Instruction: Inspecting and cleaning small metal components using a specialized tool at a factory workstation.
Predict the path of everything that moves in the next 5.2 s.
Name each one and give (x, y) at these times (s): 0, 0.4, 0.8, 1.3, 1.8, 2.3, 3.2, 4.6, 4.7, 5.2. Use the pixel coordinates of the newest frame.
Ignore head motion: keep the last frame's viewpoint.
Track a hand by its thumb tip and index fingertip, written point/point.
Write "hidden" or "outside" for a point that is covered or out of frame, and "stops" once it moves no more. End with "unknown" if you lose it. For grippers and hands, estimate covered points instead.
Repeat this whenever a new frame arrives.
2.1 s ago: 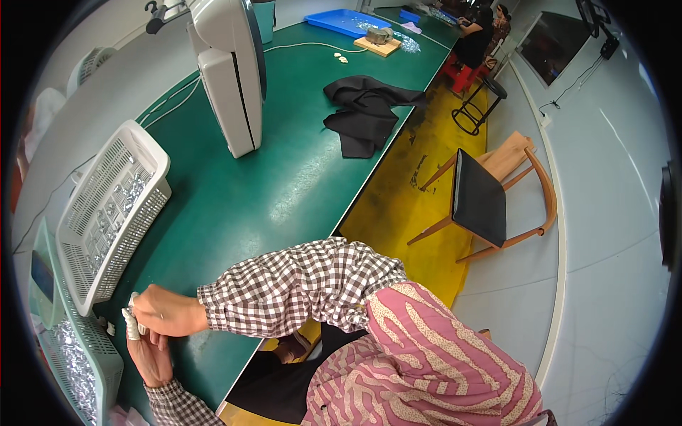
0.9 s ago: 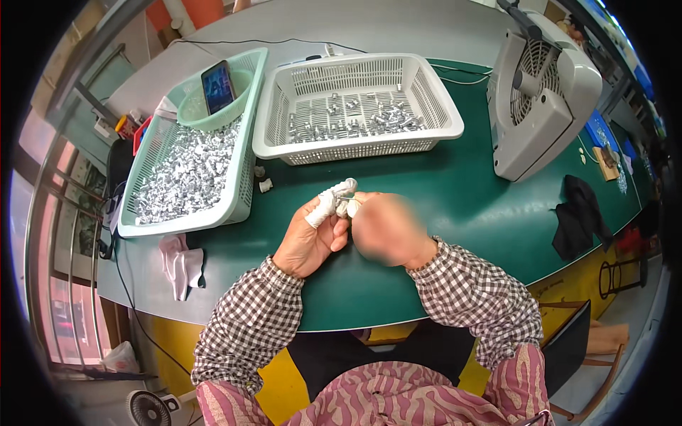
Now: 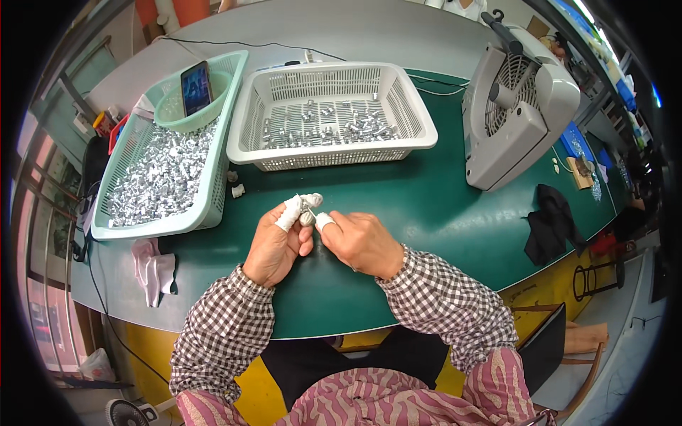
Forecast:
thin metal scraping tool: (337, 243) (352, 217) (350, 229) (347, 243) (361, 198) (361, 198) (361, 199) (348, 236) (346, 234) (348, 215)
small silver metal component: (306, 207) (319, 203) (321, 209) (318, 210) hidden hidden hidden hidden hidden hidden
left hand: (299, 202)/(318, 202) (302, 201)/(321, 205) (309, 202)/(330, 208) (306, 204)/(326, 209) (277, 185)/(297, 185) (279, 187)/(294, 184) (268, 197)/(262, 195) (302, 207)/(312, 205) (298, 204)/(308, 202) (293, 205)/(305, 199)
right hand: (324, 233)/(332, 230) (331, 218)/(337, 230) (334, 222)/(337, 232) (325, 232)/(331, 227) (352, 190)/(340, 207) unknown

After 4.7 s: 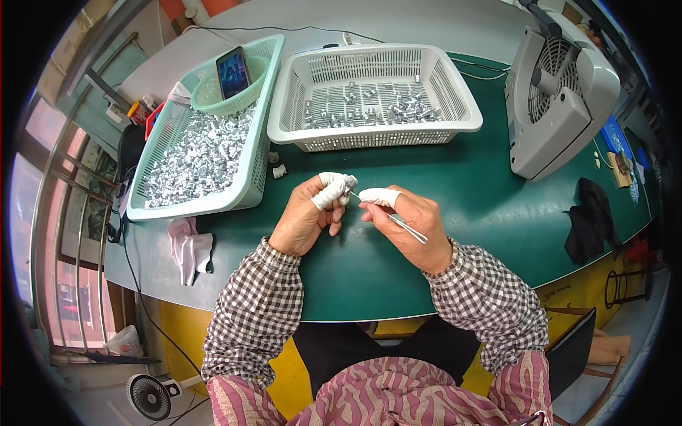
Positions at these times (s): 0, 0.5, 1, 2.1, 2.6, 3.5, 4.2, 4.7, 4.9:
thin metal scraping tool: (389, 217) (391, 198) hidden hidden (381, 162) hidden (403, 154) (404, 156) (406, 160)
left hand: (340, 185)/(350, 183) (335, 186)/(348, 180) (328, 189)/(337, 184) (306, 187)/(317, 180) (302, 185)/(309, 173) (289, 173)/(297, 164) (307, 192)/(299, 183) (309, 193)/(300, 187) (319, 188)/(314, 183)
right hand: (375, 211)/(368, 202) (367, 205)/(366, 193) (360, 192)/(361, 189) (350, 200)/(358, 197) (360, 185)/(360, 195) (379, 149)/(372, 165) (404, 150)/(396, 155) (395, 158)/(391, 158) (391, 166)/(389, 166)

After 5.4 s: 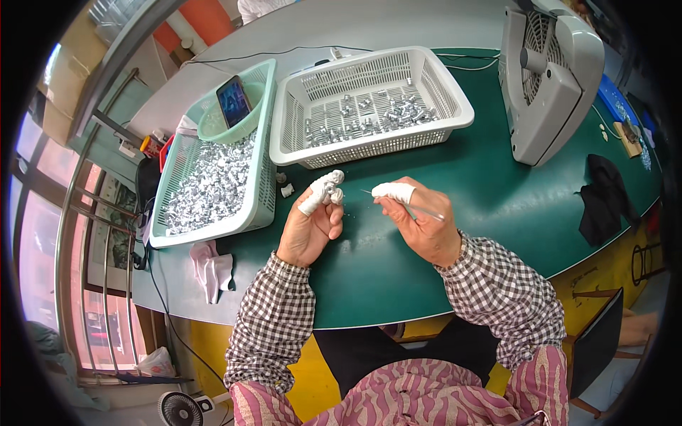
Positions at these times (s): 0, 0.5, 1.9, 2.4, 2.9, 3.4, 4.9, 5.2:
thin metal scraping tool: (403, 204) (394, 212) (395, 216) (392, 227) (376, 230) (363, 239) hidden (358, 225)
small silver metal component: (329, 190) (340, 189) (351, 196) (350, 198) (354, 200) (338, 196) hidden hidden
left hand: (321, 190)/(339, 176) (329, 192)/(343, 181) (342, 199)/(352, 180) (336, 198)/(355, 189) (347, 201)/(370, 202) (325, 198)/(345, 194) (313, 196)/(331, 188) (313, 196)/(330, 186)
right hand: (383, 200)/(383, 191) (379, 209)/(375, 198) (378, 212)/(369, 204) (372, 224)/(378, 226) (370, 224)/(376, 222) (351, 229)/(364, 223) unknown

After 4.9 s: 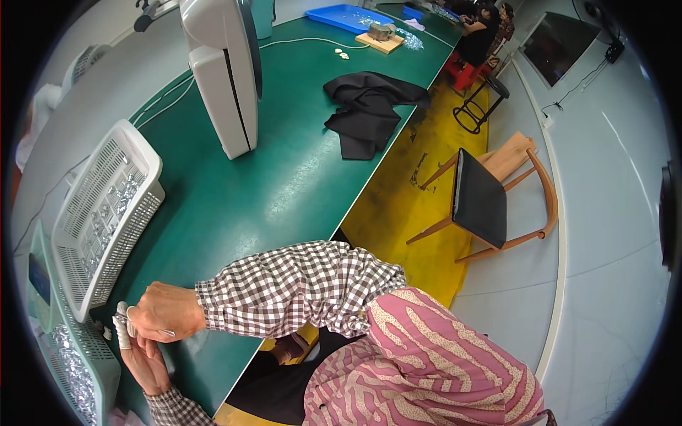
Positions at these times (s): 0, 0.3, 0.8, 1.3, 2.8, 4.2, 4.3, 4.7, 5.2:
thin metal scraping tool: hidden (153, 326) (148, 325) (153, 326) (152, 302) (153, 318) (154, 319) (148, 316) (142, 256)
small silver metal component: hidden hidden (122, 317) hidden (130, 313) (138, 310) (137, 310) (141, 310) hidden
left hand: (120, 326)/(126, 307) (120, 325)/(124, 307) (117, 328)/(123, 311) (125, 328)/(130, 311) (123, 321)/(135, 308) (129, 314)/(137, 301) (130, 315)/(138, 301) (136, 316)/(143, 306) (107, 321)/(113, 313)

